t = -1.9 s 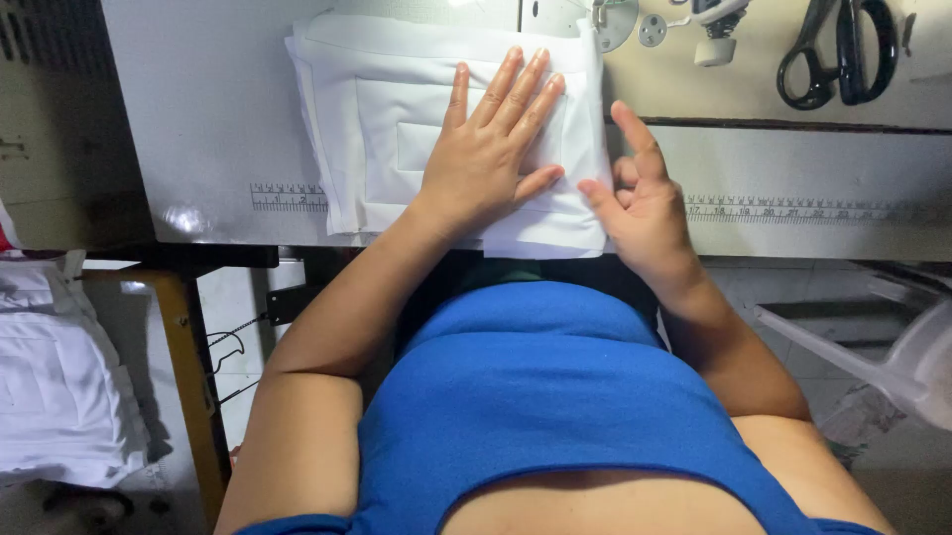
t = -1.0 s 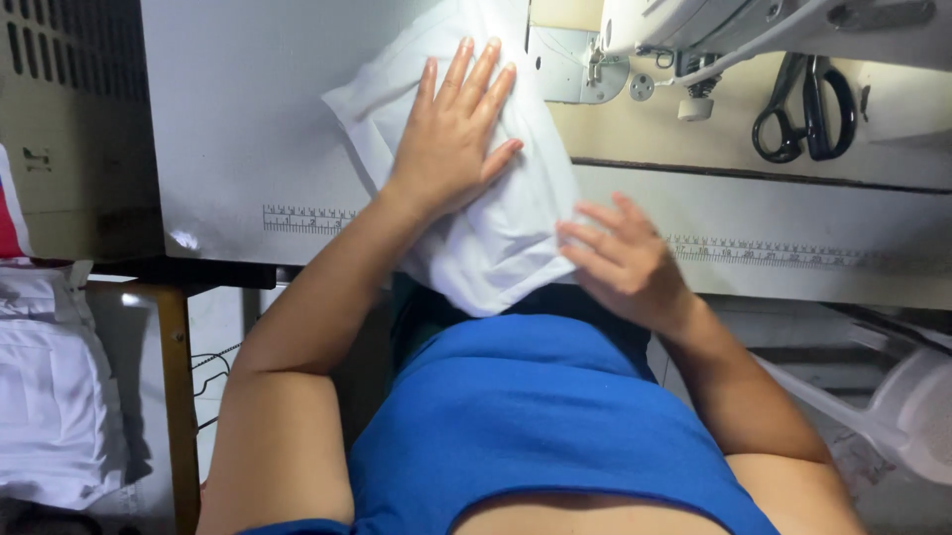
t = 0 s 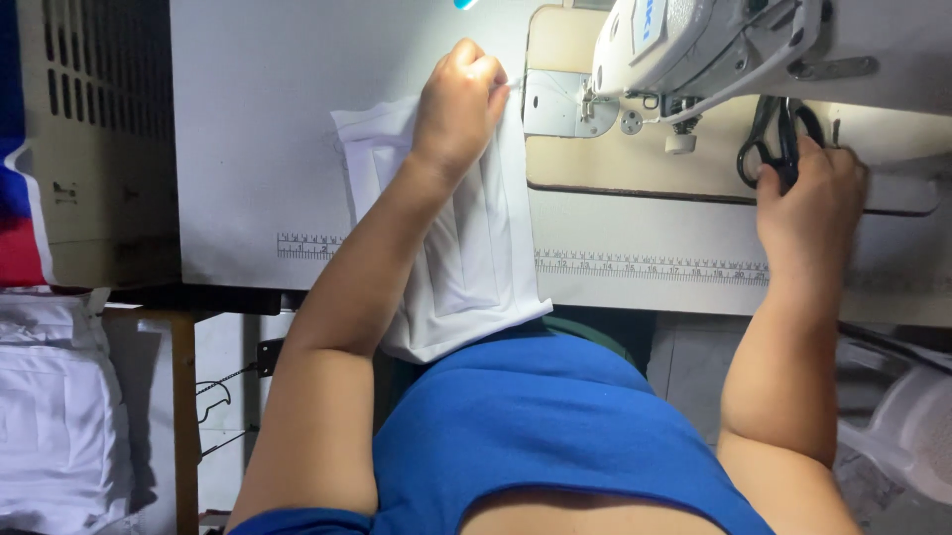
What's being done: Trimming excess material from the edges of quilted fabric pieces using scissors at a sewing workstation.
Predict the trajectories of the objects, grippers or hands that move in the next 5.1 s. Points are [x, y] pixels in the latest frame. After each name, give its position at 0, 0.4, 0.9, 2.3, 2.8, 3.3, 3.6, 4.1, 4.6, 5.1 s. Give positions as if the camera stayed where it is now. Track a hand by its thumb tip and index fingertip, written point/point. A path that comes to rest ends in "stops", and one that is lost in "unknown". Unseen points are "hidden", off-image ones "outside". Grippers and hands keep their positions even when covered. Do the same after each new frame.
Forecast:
white quilted fabric piece: [451, 223] [444, 217] [440, 212] [442, 216] [433, 214] [432, 214] [435, 214] [438, 214] [419, 201] [412, 214]
black tailor's scissors: [776, 122] [776, 138] [646, 233] [583, 175] [576, 165] [568, 155] [570, 156] [618, 180] [764, 207] [763, 124]
left hand: [500, 89]/[496, 86] [500, 77]/[499, 74] [489, 76]/[488, 75] [476, 81]/[471, 86] [460, 67]/[459, 74] [463, 69]/[464, 77] [466, 77]/[465, 80] [389, 29]/outside [423, 81]/[435, 76] [425, 65]/[445, 41]
right hand: [771, 169]/[801, 134] [760, 190]/[783, 175] [675, 329]/[689, 263] [615, 248]/[627, 204] [606, 238]/[623, 192] [606, 231]/[619, 184] [607, 228]/[617, 184] [646, 257]/[662, 219] [770, 285]/[795, 257] [746, 174]/[780, 143]

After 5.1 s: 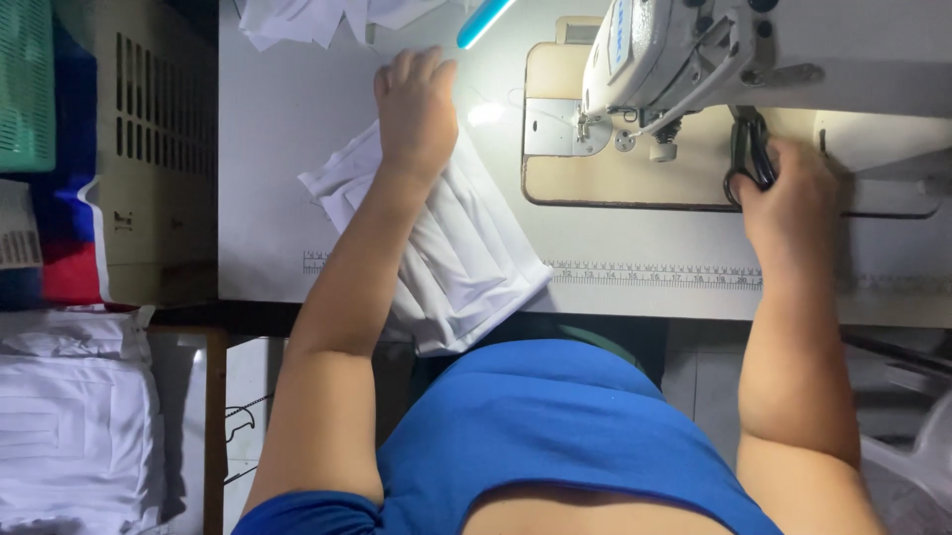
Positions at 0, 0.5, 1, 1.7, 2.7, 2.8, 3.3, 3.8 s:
white quilted fabric piece: [425, 226] [425, 226] [429, 234] [494, 247] [513, 233] [513, 231] [520, 228] [508, 228]
left hand: [435, 94]/[452, 72] [449, 99]/[465, 94] [453, 169]/[440, 118] [548, 180]/[564, 149] [572, 184]/[592, 146] [572, 184]/[593, 145] [477, 211]/[482, 172] [425, 219]/[432, 160]
right hand: [737, 177]/[766, 147] [731, 163]/[757, 118] [557, 287]/[535, 271] [565, 354]/[547, 345] [584, 346]/[568, 334] [587, 348]/[569, 333] [589, 342]/[571, 325] [580, 336]/[563, 323]

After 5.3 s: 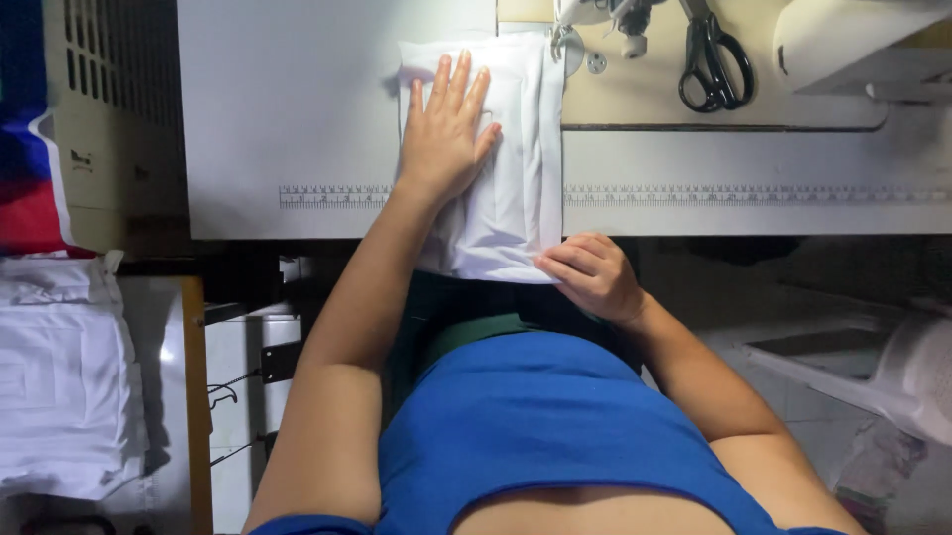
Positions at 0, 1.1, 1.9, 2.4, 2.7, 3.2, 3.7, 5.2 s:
white quilted fabric piece: [482, 159] [487, 121] [484, 122] [483, 121] [482, 109] [480, 95] [481, 81] [479, 64]
left hand: [498, 123]/[485, 68] [486, 99]/[479, 54] [484, 115]/[457, 46] [483, 114]/[455, 44] [482, 104]/[454, 33] [481, 87]/[452, 22] [481, 75]/[452, 15] [534, 141]/[526, 80]
right hand: [547, 269]/[538, 261] [562, 221]/[545, 222] [561, 228]/[547, 226] [565, 230]/[549, 227] [562, 217]/[547, 216] [562, 209]/[547, 204] [556, 193]/[548, 185] [557, 158]/[544, 154]

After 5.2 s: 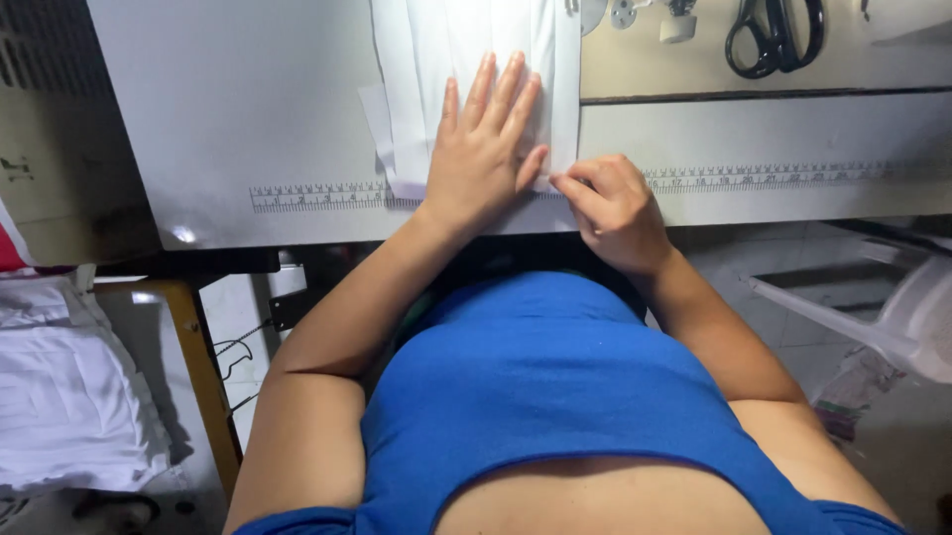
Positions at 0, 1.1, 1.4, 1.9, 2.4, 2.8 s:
white quilted fabric piece: [476, 62] [474, 48] [475, 43] [477, 33] [476, 22] [474, 16]
left hand: [545, 150]/[536, 79] [534, 120]/[527, 39] [544, 119]/[525, 27] [544, 114]/[524, 9] [546, 95]/outside [545, 75]/outside
right hand: [571, 183]/[556, 178] [578, 157]/[566, 150] [582, 142]/[569, 137] [584, 123]/[570, 117] [587, 105]/[570, 100] [581, 94]/[571, 84]

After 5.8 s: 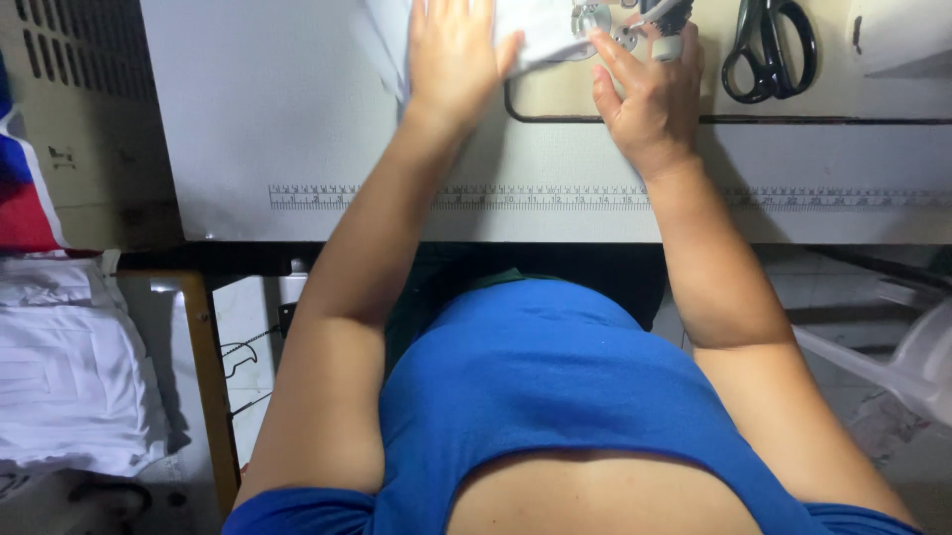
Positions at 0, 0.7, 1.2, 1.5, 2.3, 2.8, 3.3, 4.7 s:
white quilted fabric piece: [469, 18] [432, 102] [438, 94] [438, 98] [438, 105] [438, 106] [443, 108] [432, 120]
left hand: [519, 36]/outside [557, 108]/[539, 40] [535, 222]/[545, 156] [523, 167]/[514, 165] [442, 192]/[470, 131] [461, 198]/[459, 135] [571, 134]/[593, 91] [419, 92]/[392, 32]
right hand: [595, 70]/[590, 33] [569, 101]/[572, 73] [576, 184]/[576, 173] [559, 195]/[565, 167] [563, 178]/[552, 179] [564, 186]/[558, 186] [567, 191]/[559, 189] [568, 107]/[574, 75]

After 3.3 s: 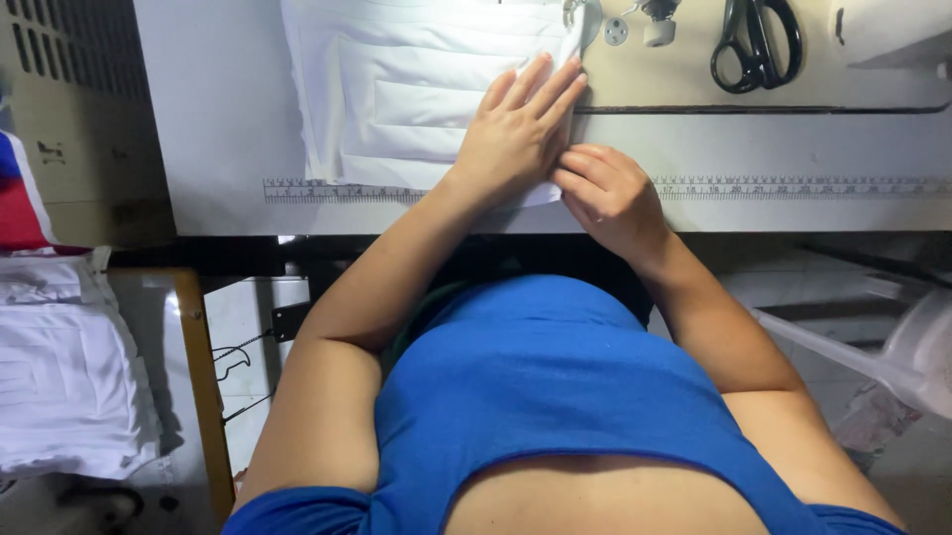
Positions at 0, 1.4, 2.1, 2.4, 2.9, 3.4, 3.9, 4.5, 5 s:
white quilted fabric piece: [437, 97] [426, 110] [425, 106] [423, 105] [421, 103] [421, 99] [415, 99] [423, 111] [483, 122]
left hand: [563, 123]/[584, 80] [413, 82]/[385, 22] [409, 78]/[384, 18] [410, 78]/[382, 18] [406, 73]/[379, 15] [535, 181]/[528, 176] [479, 124]/[467, 75] [414, 101]/[386, 42] [418, 97]/[405, 60]
right hand: [561, 176]/[552, 174] [559, 96]/[565, 64] [562, 98]/[568, 60] [560, 94]/[566, 60] [555, 90]/[564, 56] [584, 162]/[570, 145] [552, 172]/[528, 165] [556, 196]/[536, 193] unknown

